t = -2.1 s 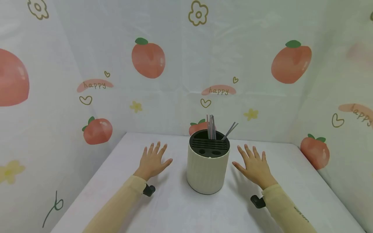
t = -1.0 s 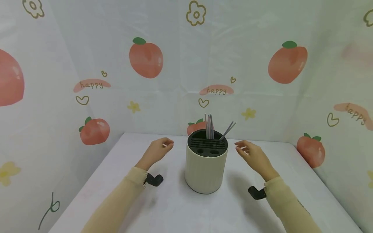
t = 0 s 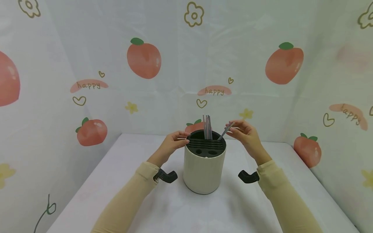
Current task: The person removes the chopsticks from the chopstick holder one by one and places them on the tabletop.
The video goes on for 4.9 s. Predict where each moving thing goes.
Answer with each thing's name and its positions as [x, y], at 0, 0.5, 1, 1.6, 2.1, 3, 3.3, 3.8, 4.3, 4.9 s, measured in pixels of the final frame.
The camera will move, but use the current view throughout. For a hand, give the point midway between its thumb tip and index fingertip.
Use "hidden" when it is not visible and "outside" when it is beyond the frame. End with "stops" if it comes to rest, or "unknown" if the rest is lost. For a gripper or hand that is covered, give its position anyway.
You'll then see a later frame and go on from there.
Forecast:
green chopstick: [227, 130] [225, 131] [226, 129] [252, 100] [247, 155] [235, 185] stops
right hand: [230, 128] [229, 130] [229, 124] [270, 75] [249, 126] [232, 163] [231, 164] [232, 163] [236, 129] [225, 133]

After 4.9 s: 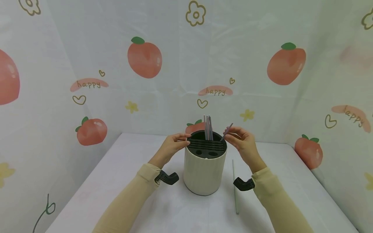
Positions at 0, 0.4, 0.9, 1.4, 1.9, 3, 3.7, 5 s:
purple chopstick: [227, 132] [226, 132] [240, 110] [256, 140] [244, 182] [241, 186] stops
right hand: [226, 134] [224, 134] [248, 97] [260, 124] [240, 164] [237, 171] [240, 133] [212, 122]

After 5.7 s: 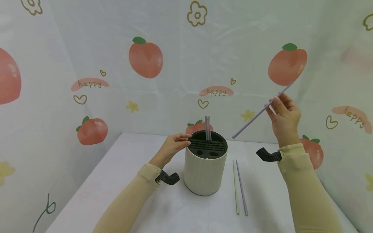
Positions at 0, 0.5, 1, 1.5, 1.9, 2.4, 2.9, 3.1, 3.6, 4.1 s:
purple chopstick: [262, 111] [253, 173] [249, 187] stops
right hand: [274, 97] [250, 155] [245, 170] [242, 171] [242, 172] [243, 156] [224, 124] [214, 125] [207, 132] [212, 126]

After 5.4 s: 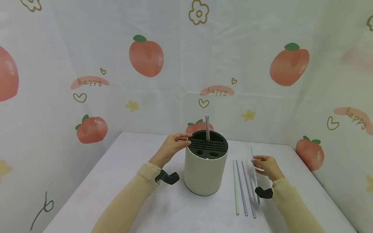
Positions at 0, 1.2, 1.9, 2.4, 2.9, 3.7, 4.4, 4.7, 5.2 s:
blue chopstick: [255, 176] [254, 190] [257, 197] stops
pink chopstick: [209, 127] [209, 127] [209, 127] [209, 127] [208, 128] [223, 119] [263, 140] [262, 170] [259, 187]
right hand: [252, 160] [249, 176] [244, 141] [216, 126] [206, 132] [224, 111] [266, 120] [258, 152] [255, 172]

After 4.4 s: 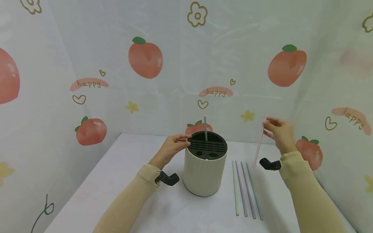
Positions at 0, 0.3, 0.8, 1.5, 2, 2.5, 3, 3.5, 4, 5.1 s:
pink chopstick: [261, 140] [261, 169] [258, 187] [258, 189] stops
blue chopstick: [206, 128] [206, 128] [206, 128] [206, 128] [206, 128] [206, 128] [206, 128] [205, 128] [206, 128] [261, 112]
right hand: [265, 120] [257, 153] [255, 172] [254, 175] [253, 175] [251, 147] [221, 123] [204, 129] [203, 131] [271, 97]

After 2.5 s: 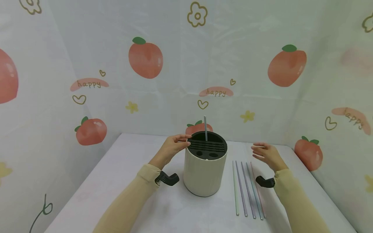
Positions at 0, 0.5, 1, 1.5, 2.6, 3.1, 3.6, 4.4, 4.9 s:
blue chopstick: [206, 128] [206, 128] [205, 128] [206, 128] [261, 112] [266, 169] [267, 189] [264, 192] [264, 192]
right hand: [251, 147] [221, 123] [204, 130] [203, 131] [271, 97] [264, 150] [262, 172] [259, 176] [257, 176]

